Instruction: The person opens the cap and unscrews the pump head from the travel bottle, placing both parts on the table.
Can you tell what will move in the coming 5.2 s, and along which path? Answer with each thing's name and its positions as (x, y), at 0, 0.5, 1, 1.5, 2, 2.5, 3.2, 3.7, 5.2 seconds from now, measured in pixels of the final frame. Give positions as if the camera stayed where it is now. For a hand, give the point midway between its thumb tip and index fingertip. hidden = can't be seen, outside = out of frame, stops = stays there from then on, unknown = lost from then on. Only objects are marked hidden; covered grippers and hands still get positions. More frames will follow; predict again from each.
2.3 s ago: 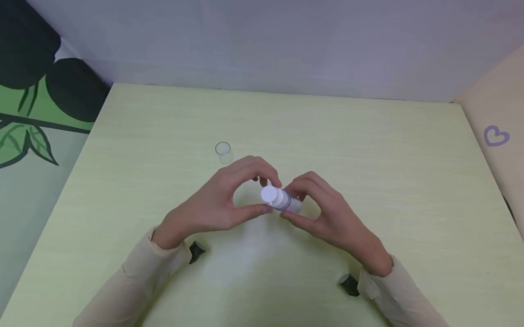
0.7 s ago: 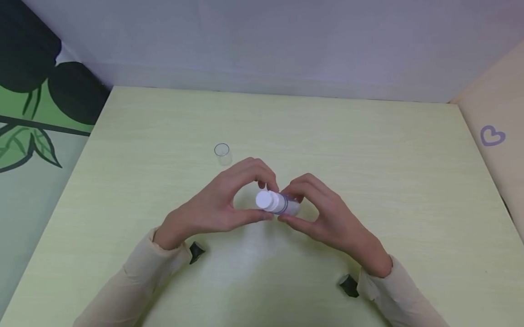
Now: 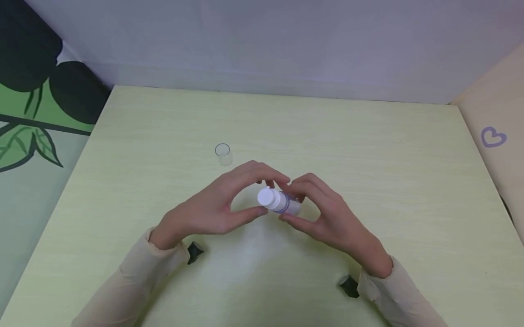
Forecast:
white pump head: (270, 198) (271, 196) (272, 194) (271, 192) (274, 182) (274, 172) (278, 167) stops
clear travel bottle body: (291, 205) (291, 205) (290, 206) (291, 203) (297, 205) (303, 206) stops
left hand: (270, 196) (269, 202) (269, 201) (267, 197) (267, 187) (267, 175) (267, 168) (263, 165) (262, 167)
right hand: (275, 207) (275, 209) (275, 209) (277, 206) (287, 209) (293, 211) stops

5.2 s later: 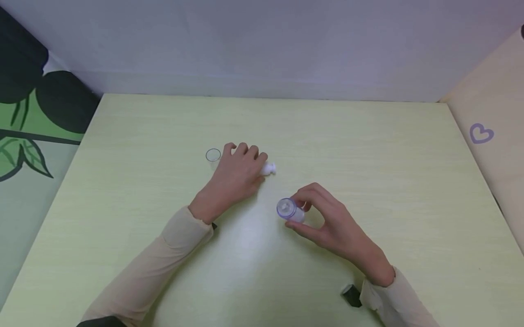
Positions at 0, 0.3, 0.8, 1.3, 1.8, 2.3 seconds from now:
clear travel bottle body: (291, 211) (291, 210) (292, 207) (299, 190) (304, 172) hidden
left hand: (253, 170) (252, 171) (246, 172) (240, 180) (224, 187) unknown
right hand: (281, 216) (281, 216) (283, 212) (290, 198) (294, 176) unknown

